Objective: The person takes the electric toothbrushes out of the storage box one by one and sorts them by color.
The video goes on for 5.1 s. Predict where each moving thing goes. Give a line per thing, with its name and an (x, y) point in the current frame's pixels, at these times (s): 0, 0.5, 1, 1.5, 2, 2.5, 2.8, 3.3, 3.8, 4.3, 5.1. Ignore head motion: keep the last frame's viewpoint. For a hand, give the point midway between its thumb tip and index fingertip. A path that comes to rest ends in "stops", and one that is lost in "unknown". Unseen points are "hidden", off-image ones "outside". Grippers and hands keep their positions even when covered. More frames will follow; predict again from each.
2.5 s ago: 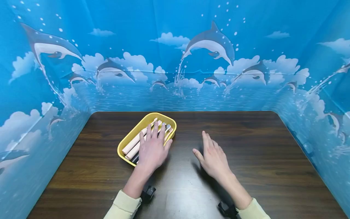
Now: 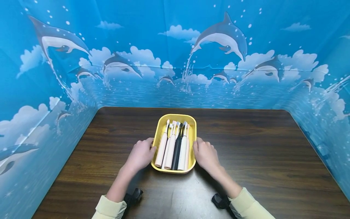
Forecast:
yellow storage box: (174, 144) (186, 145) stops
white electric toothbrush: (183, 148) (183, 148) (183, 148) (183, 148) (187, 148) (186, 144) (187, 143) (188, 142) (194, 140) (213, 124) (222, 117)
left hand: (151, 143) (161, 148) (167, 141) (171, 143) (167, 143) stops
right hand: (191, 143) (201, 145) (203, 134) (189, 129) (188, 131) (184, 135) (184, 137) (185, 141) (191, 140) (209, 124) (220, 117)

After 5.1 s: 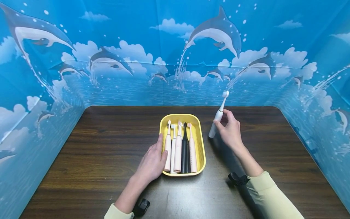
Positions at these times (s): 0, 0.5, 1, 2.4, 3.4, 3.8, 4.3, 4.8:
black electric toothbrush: (185, 150) (185, 150) (185, 150) (185, 150) (182, 148) (181, 146) (181, 144) (188, 142)
right hand: (214, 116) (211, 115) (210, 116) (185, 121) (181, 127) (175, 132) (176, 139) (182, 138)

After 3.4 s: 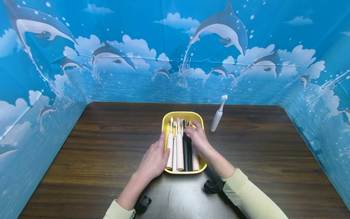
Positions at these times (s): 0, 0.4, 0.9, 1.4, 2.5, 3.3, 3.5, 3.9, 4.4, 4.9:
black electric toothbrush: (186, 147) (184, 144) (185, 143) (191, 141) (219, 123) (242, 117) (247, 116) stops
right hand: (184, 125) (177, 130) (178, 137) (185, 136) (213, 121) (236, 115) (243, 115) (245, 115) stops

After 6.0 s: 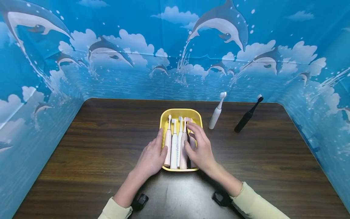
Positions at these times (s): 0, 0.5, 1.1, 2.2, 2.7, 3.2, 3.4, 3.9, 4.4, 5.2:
pink electric toothbrush: (184, 144) (184, 144) (184, 144) (181, 143) (183, 140) (182, 139) (183, 138) (184, 138) (192, 132) (234, 116)
right hand: (183, 132) (180, 129) (176, 131) (175, 130) (176, 128) (176, 131) (177, 131) (179, 133) (187, 127) (231, 113)

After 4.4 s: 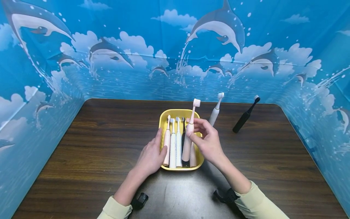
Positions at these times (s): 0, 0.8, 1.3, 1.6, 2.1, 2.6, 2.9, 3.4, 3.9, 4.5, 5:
pink electric toothbrush: (190, 131) (231, 116) (240, 121) (244, 128) (247, 138) (253, 143) (258, 144) stops
right hand: (185, 127) (228, 113) (237, 119) (241, 126) (244, 136) (250, 141) (257, 143) (258, 142) (257, 143) (278, 140) (294, 135)

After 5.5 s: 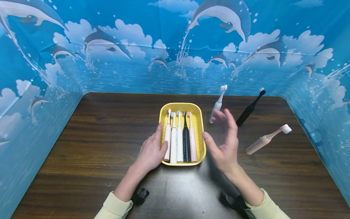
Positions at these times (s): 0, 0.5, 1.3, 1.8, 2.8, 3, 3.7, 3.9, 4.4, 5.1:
pink electric toothbrush: (192, 138) (192, 138) (192, 138) (192, 134) (185, 134) (182, 133) (181, 135) (184, 135) (216, 139) (269, 151)
right hand: (211, 121) (175, 127) (171, 134) (177, 130) (180, 128) (178, 129) (175, 135) (178, 136) (211, 140) (264, 150)

